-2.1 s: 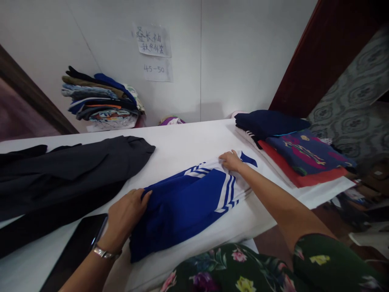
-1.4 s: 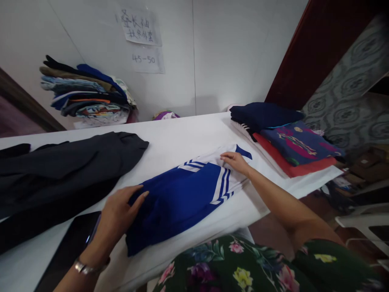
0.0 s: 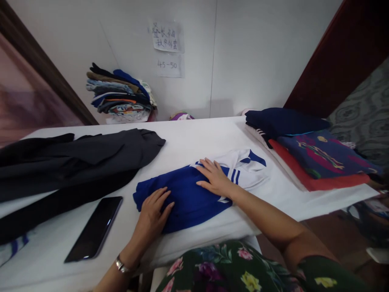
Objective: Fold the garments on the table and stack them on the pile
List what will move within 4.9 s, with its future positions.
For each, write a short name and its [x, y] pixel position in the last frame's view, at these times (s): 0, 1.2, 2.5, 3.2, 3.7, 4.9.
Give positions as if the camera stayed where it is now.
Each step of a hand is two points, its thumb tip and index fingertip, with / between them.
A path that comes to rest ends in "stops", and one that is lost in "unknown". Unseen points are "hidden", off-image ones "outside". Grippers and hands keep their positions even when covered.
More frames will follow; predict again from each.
blue and white striped top: [196, 191] [204, 192] [235, 167] [239, 172] [234, 171] [236, 172]
left hand: [171, 203]/[171, 192] [152, 195]/[142, 186] [261, 162]/[250, 147] [246, 162]/[246, 153] [234, 162]/[227, 154] [213, 153]/[204, 149]
right hand: [198, 183]/[195, 168] [185, 192]/[183, 176] [266, 149]/[253, 147] [267, 162]/[267, 149] [251, 173]/[253, 162] [277, 179]/[276, 172]

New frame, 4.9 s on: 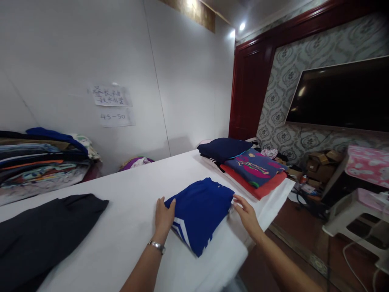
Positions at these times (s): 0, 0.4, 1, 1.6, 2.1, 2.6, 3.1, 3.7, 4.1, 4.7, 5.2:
blue and white striped top: [199, 211] [200, 211] [194, 215] [193, 216] [193, 216] [193, 216] [192, 215] [188, 212] [188, 211] [195, 194] [243, 142]
left hand: [173, 199]/[164, 196] [171, 198]/[160, 200] [168, 201]/[168, 201] [187, 206]/[181, 199] [184, 202]/[180, 199] [163, 204]/[152, 206] [165, 212]/[157, 206] [163, 212]/[156, 204] [162, 213]/[156, 202] [159, 204]/[162, 203] [165, 208]/[164, 207]
right hand: [234, 203]/[233, 196] [231, 214]/[229, 216] [212, 228]/[215, 232] [208, 202]/[210, 191] [223, 209]/[223, 197] [222, 225]/[218, 228] [206, 212]/[202, 216] [206, 207]/[201, 209] [206, 207]/[201, 208] [215, 188]/[209, 188] [259, 141]/[255, 138]

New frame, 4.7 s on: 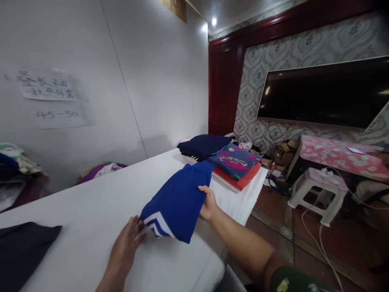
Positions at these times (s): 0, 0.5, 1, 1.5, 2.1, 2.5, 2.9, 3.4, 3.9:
blue and white striped top: [178, 200] [223, 139] [236, 156] [236, 158] [237, 154] [238, 157] stops
left hand: [135, 218]/[140, 215] [143, 221]/[143, 219] [144, 223]/[143, 219] [146, 224]/[143, 219] [146, 223]/[142, 219] [148, 222]/[144, 218] [146, 222]/[144, 219] [149, 222]/[148, 218] [149, 225]/[151, 219]
right hand: [199, 188]/[192, 190] [238, 137]/[234, 134] [248, 156]/[246, 153] [250, 155]/[248, 152] [251, 154]/[252, 151] [251, 148]/[255, 140] [214, 157]/[215, 154] [223, 151]/[223, 150] [227, 154]/[226, 156]

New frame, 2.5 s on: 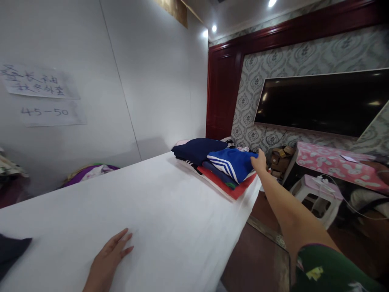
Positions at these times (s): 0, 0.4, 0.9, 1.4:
left hand: [131, 236]/[129, 231] [130, 235]/[129, 231] [133, 235]/[133, 230] [134, 239]/[137, 232]
right hand: [248, 155]/[251, 146] [209, 162]/[210, 160] [219, 157]/[219, 155] [223, 160]/[222, 162]

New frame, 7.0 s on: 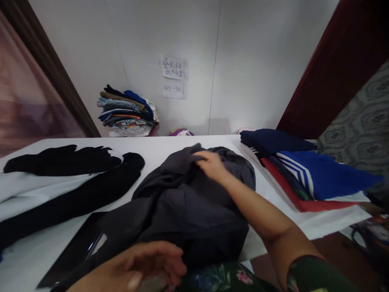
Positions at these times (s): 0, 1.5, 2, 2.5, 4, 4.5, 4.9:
dark gray blazer: [185, 207] [204, 200] [200, 197] [200, 196] [205, 172] [195, 192] [199, 187]
left hand: [134, 284]/[164, 257] [186, 146]/[182, 146] [181, 151]/[179, 148] [186, 157]/[184, 156] [133, 74]/[133, 83] [170, 174]/[171, 171] [164, 232]/[164, 218]

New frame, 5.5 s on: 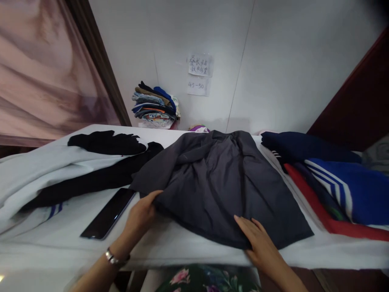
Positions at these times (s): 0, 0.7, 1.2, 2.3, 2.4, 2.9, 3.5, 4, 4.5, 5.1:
dark gray blazer: [218, 187] [207, 191] hidden [192, 187] [193, 187] [199, 187] [198, 188] [203, 188] stops
left hand: [152, 204]/[166, 191] [144, 228]/[163, 207] [189, 228]/[197, 217] [204, 201]/[208, 192] [217, 204]/[220, 191] [205, 157]/[210, 163] [182, 178]/[183, 176] [190, 209]/[185, 217] [179, 202]/[180, 199] [197, 203]/[197, 190]
right hand: [247, 250]/[235, 218] [276, 229]/[268, 214] unknown

